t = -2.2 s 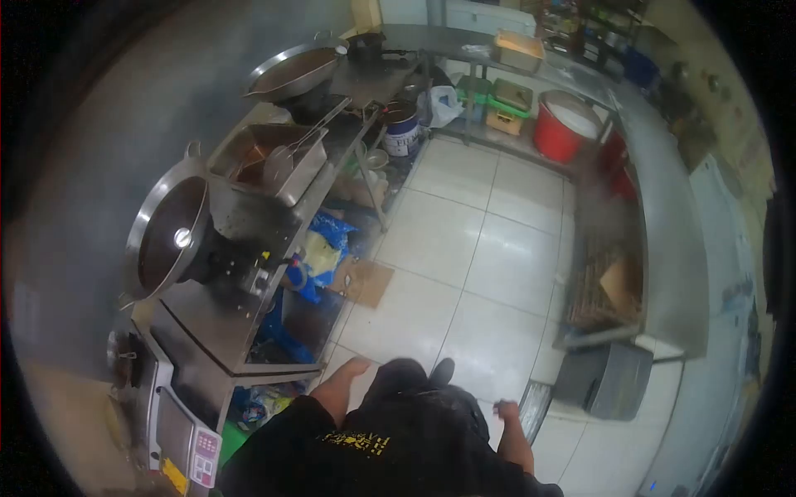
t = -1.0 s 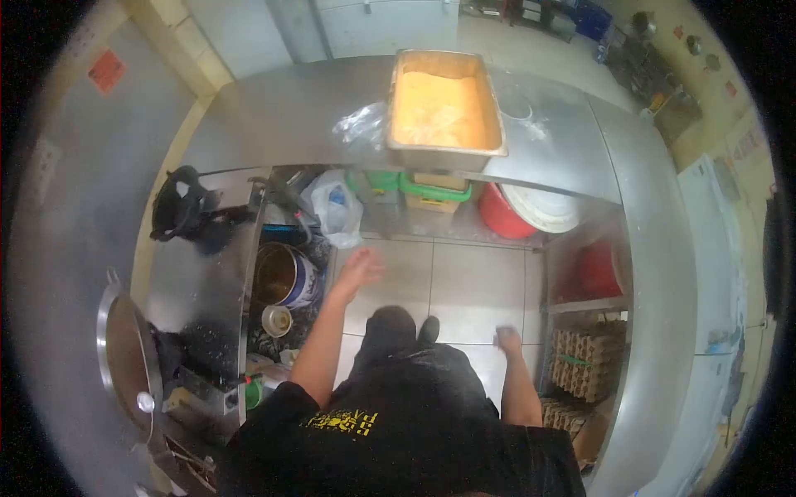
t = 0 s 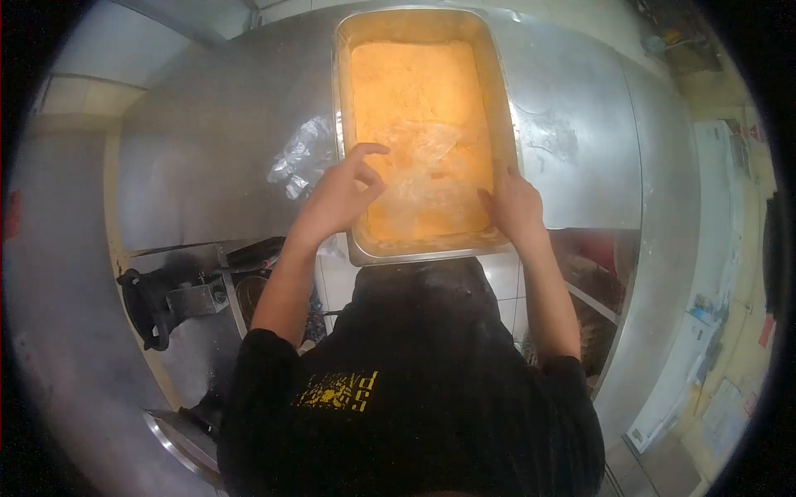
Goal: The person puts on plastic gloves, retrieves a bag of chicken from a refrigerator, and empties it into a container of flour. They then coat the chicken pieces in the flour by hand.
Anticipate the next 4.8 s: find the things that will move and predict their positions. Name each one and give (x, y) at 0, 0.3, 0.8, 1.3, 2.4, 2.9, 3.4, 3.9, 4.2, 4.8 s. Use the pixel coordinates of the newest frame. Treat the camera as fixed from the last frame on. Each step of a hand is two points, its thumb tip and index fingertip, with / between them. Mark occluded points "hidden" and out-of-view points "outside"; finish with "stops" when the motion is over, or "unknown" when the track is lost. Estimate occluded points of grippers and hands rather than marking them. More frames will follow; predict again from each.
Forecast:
left hand: (383, 189)/(385, 155) (404, 179)/(395, 152) (419, 201)/(408, 166) (389, 191)/(381, 164) (424, 201)/(426, 168) (410, 176)/(397, 117) (340, 140)/(383, 107) (347, 118)/(416, 84) (337, 126)/(415, 84) (385, 103)/(404, 64)
right hand: (473, 188)/(486, 174) (427, 213)/(439, 188) (435, 194)/(441, 171) (461, 186)/(473, 167) (423, 182)/(417, 161) (421, 178)/(427, 166) (421, 211)/(419, 201) (427, 227)/(419, 212) (426, 240)/(416, 222) (453, 230)/(457, 223)

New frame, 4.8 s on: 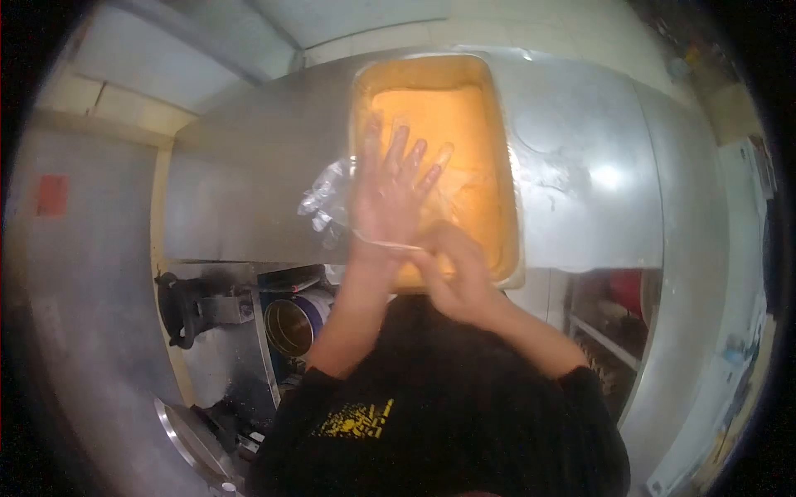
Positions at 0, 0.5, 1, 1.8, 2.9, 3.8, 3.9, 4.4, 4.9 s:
left hand: (349, 152)/(378, 116) (346, 113)/(400, 84) (356, 132)/(420, 93) (354, 177)/(406, 157) (336, 213)/(387, 175) (293, 176)/(354, 127) (286, 174)/(352, 119) (303, 149)/(370, 99) (450, 98)/(423, 85)
right hand: (410, 257)/(415, 251) (418, 252)/(425, 243) (408, 267)/(412, 258) (467, 217)/(476, 208) (448, 216)/(442, 209) (390, 296)/(381, 276) (387, 305)/(373, 288) (400, 284)/(398, 277) (445, 169)/(462, 182)

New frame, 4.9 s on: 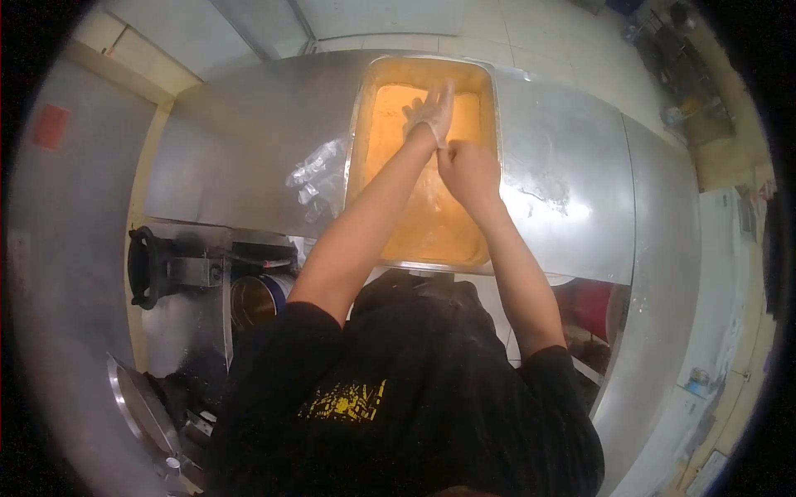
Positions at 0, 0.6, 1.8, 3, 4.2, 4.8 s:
left hand: (455, 92)/(431, 79) (437, 119)/(419, 95) (360, 89)/(375, 81) (399, 152)/(395, 142) (455, 192)/(455, 183) (396, 130)/(396, 124)
right hand: (442, 149)/(454, 164) (429, 138)/(445, 144) (427, 225)/(427, 221) (460, 160)/(470, 137) (495, 123)/(442, 100) (482, 147)/(434, 140)

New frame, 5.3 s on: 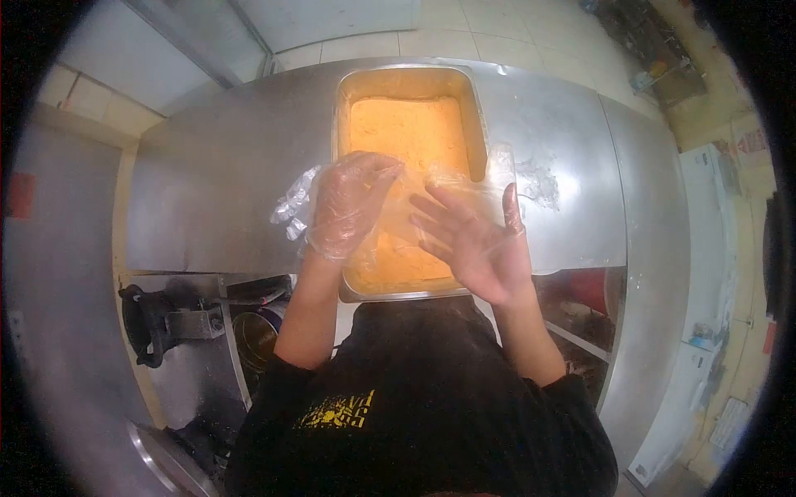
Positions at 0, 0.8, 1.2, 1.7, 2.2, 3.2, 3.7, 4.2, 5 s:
left hand: (394, 171)/(391, 167) (500, 259)/(501, 248) (503, 265)/(507, 255) (496, 290)/(519, 276) (483, 282)/(497, 269) (352, 204)/(374, 191) (398, 200)/(408, 196) (406, 207)/(408, 204) (392, 208)/(389, 188)
right hand: (514, 187)/(432, 190) (544, 167)/(477, 141) (560, 175)/(478, 138) (569, 164)/(488, 116) (542, 146)/(486, 106) (442, 196)/(442, 186) (455, 193)/(464, 176) (430, 205)/(439, 195) (413, 234)/(413, 229)

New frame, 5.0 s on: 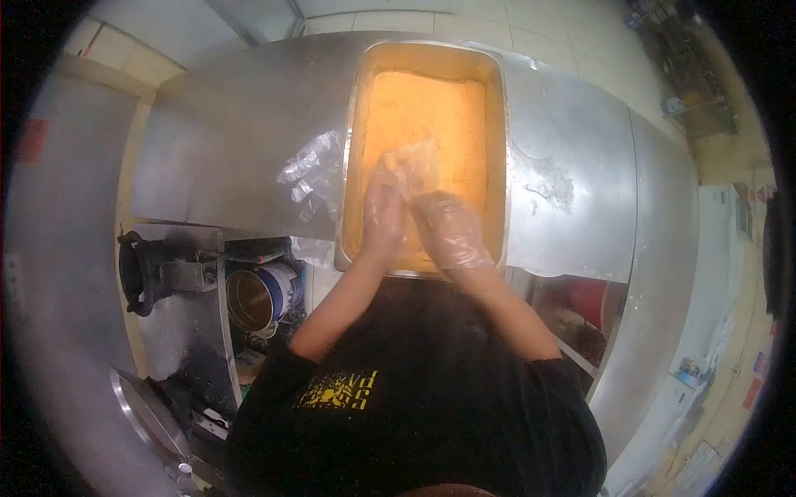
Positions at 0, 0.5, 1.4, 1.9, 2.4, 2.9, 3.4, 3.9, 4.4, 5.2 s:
left hand: (400, 181)/(400, 160) (369, 152)/(431, 144) (378, 145)/(393, 128) (427, 198)/(424, 172) (438, 191)/(433, 173) (425, 173)/(422, 167) (442, 166)/(425, 143) (425, 160)/(414, 138) (448, 171)/(440, 151) (453, 193)/(451, 187)
right hand: (418, 210)/(418, 205) (402, 227)/(403, 222) (392, 236)/(401, 234) (458, 196)/(461, 196) (450, 159)/(450, 160) (452, 178)/(457, 182) (460, 173)/(464, 178) (485, 176)/(487, 184) (497, 201)/(501, 189) (499, 142)/(460, 124)

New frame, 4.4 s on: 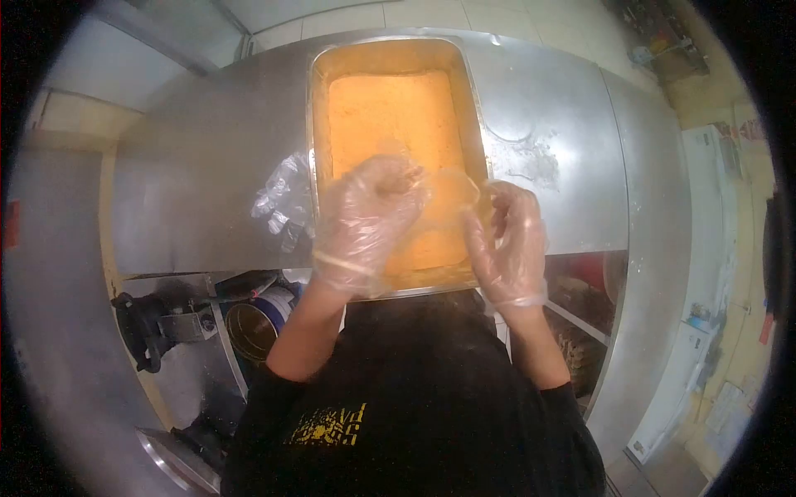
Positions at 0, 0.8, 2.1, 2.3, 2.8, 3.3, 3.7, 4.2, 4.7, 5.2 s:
metal pan of orange flour: (397, 162) (397, 162) (389, 168) (392, 166) (398, 163) (415, 201) (550, 391) (486, 439) (494, 475) (559, 488)
crumpled clear plastic glove: (284, 201) (284, 201) (284, 201) (292, 186) (298, 195) (314, 194) hidden hidden hidden hidden
left hand: (422, 195)/(409, 173) (433, 210)/(429, 203) (281, 206)/(257, 193) (296, 190)/(271, 174) (295, 203)/(299, 198) (342, 204)/(334, 174) (505, 353)/(536, 323) (513, 417)/(533, 416) (526, 465)/(531, 472) (579, 476)/(587, 473)
right hand: (483, 217)/(485, 203) (475, 144)/(427, 128) (462, 168)/(477, 153) (466, 177)/(499, 175) (471, 185)/(480, 188) (494, 248)/(498, 254) (529, 445)/(528, 440) (435, 471)/(428, 465) outside/(439, 493) outside

